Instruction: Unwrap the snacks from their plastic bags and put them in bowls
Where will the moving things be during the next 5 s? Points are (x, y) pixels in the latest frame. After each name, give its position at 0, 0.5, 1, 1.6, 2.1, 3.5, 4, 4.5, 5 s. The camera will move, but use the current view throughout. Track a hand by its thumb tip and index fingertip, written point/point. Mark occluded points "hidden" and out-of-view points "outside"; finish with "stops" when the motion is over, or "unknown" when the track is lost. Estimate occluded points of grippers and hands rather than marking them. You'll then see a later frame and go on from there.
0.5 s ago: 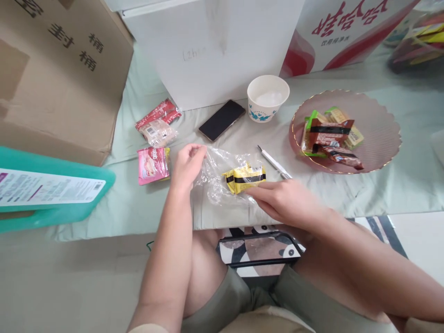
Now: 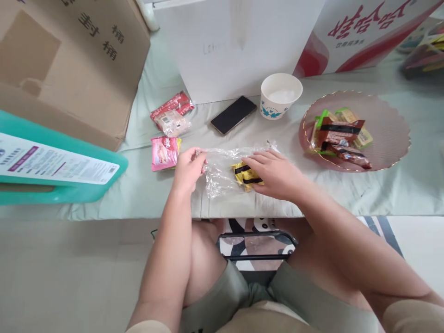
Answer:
yellow snack packets with black band: (246, 174) (244, 174) (244, 176) (243, 180) (350, 162) (352, 131) stops
clear plastic wrap: (229, 170) (231, 166) (228, 167) (230, 174) (240, 181) (243, 172) (245, 158) (253, 145) (253, 164)
left hand: (207, 156)/(207, 156) (215, 139)/(215, 147) (210, 139)/(212, 148) (211, 136)/(213, 143) (214, 140)/(216, 147) (215, 132)/(216, 135) (196, 124)/(192, 130) (213, 130)/(210, 133) (220, 147)/(219, 145)
right hand: (256, 181)/(242, 164) (252, 176)/(235, 163) (253, 179)/(246, 173) (256, 176)/(249, 176) (370, 160)/(387, 124) (282, 149)/(276, 149) (288, 151)/(291, 150) (289, 145)/(297, 134) (292, 154)/(282, 149)

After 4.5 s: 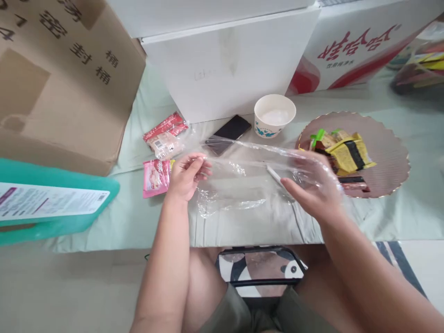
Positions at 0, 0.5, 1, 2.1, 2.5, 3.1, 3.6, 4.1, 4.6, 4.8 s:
clear plastic wrap: (250, 176) (251, 191) (237, 197) (258, 214) (253, 187) (249, 184) (246, 183) (244, 179) (247, 175) (251, 171)
left hand: (208, 161)/(206, 159) (216, 174)/(215, 170) (195, 178)/(192, 175) (221, 186)/(227, 164) (227, 164)/(233, 161) (246, 181)/(243, 172) (234, 170)/(236, 173) (232, 170)/(229, 156) (229, 167)/(224, 149) (225, 156)/(218, 145)
right hand: (287, 178)/(295, 168) (291, 181)/(280, 174) (292, 183)/(286, 174) (255, 198)/(251, 175) (264, 164)/(270, 167) (261, 176)/(254, 168) (266, 174)/(263, 179) (255, 169)/(257, 154) (255, 175)/(259, 168) (259, 168)/(264, 172)

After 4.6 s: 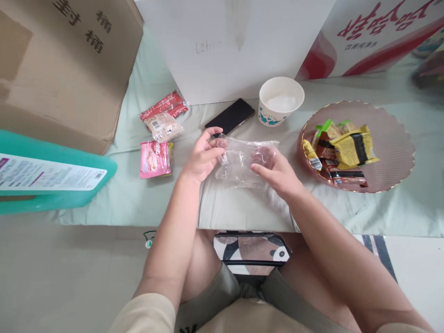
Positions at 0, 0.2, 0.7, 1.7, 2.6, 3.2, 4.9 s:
clear plastic wrap: (244, 162) (249, 158) (247, 161) (249, 150) (276, 98) (282, 103) hidden
left hand: (226, 153)/(223, 133) (223, 141)/(216, 129) (241, 158)/(238, 152) (228, 149)/(227, 144) (275, 103)/(272, 101) (286, 113)/(286, 114) unknown
right hand: (253, 163)/(257, 155) (257, 156)/(262, 160) (256, 163)/(256, 161) (263, 165)/(272, 166) (256, 176)/(253, 175) (259, 174)/(254, 172) (240, 184)/(239, 187)

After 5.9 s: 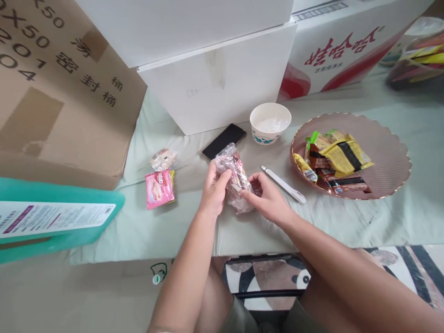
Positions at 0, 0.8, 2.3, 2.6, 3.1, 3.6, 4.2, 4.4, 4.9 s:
red snack stick packets: (234, 179) (239, 183) (232, 169) (235, 167) (238, 166) (241, 166) (219, 162) (213, 162) (238, 183)
clear plastic wrap: (232, 176) (238, 179) (231, 164) (234, 163) (237, 162) (240, 162) (217, 159) (211, 160) (236, 180)
white utility knife: (284, 184) (268, 169) (260, 180) (263, 175) (267, 170) (255, 180) (246, 182) (249, 183) (262, 178)
left hand: (234, 169)/(229, 159) (226, 164)/(230, 166) (246, 188)/(227, 161) (251, 190)/(232, 158) unknown
right hand: (241, 190)/(248, 182) (266, 189)/(259, 175) (253, 175)/(251, 176) (255, 170)/(251, 169) (269, 167)/(263, 176) (254, 176)/(254, 191) (252, 186)/(255, 201) (255, 186)/(259, 201) (267, 187)/(258, 176)

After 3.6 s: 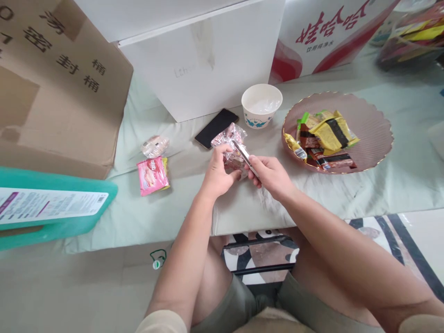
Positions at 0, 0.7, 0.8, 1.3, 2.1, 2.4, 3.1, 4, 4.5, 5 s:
red snack stick packets: (232, 148) (210, 143) (203, 143) (230, 165) (228, 171) (239, 172) (236, 178) (225, 177) (225, 191) (245, 179)
clear plastic wrap: (231, 144) (208, 140) (201, 141) (228, 162) (227, 171) (239, 172) (233, 175) (234, 162) (211, 159) (206, 167)
white utility knife: (246, 160) (237, 163) (240, 164) (253, 159) (262, 160) stops
left hand: (239, 172)/(231, 151) (227, 158)/(199, 137) (220, 153)/(187, 133) (229, 162)/(215, 154) (189, 162)/(189, 161) (195, 168)/(194, 167) (207, 161)/(210, 165) (201, 140)/(201, 148) (178, 136)/(181, 146) (172, 139)/(175, 147)
right hand: (244, 154)/(245, 171) (243, 166)/(246, 181) (246, 166)/(251, 181) (258, 167)/(249, 158) (270, 174)/(263, 180) (294, 165)/(283, 167) (255, 184)/(251, 172) (229, 179)/(224, 172) (239, 186)/(231, 185) (252, 192)/(242, 176)

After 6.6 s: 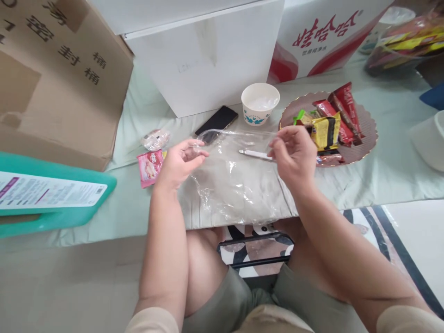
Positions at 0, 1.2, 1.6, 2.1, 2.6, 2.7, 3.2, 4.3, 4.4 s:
clear plastic wrap: (236, 174) (229, 150) (235, 159) (228, 144) (259, 145) (257, 146) (240, 142) (238, 162) (239, 162)
left hand: (204, 156)/(201, 146) (200, 148)/(206, 145) (208, 150)/(209, 148) (192, 150)/(190, 147) (188, 148)/(189, 150) (186, 142)/(188, 144) (184, 148)/(180, 133) (222, 143)/(219, 147) (219, 140)/(220, 148)
right hand: (274, 140)/(278, 139) (282, 122)/(280, 124) (267, 138)/(258, 137) (269, 141)/(269, 137) (301, 121)/(305, 128) (302, 119)/(305, 129) (308, 126)/(312, 123) (246, 141)/(251, 148) (248, 141)/(251, 147)

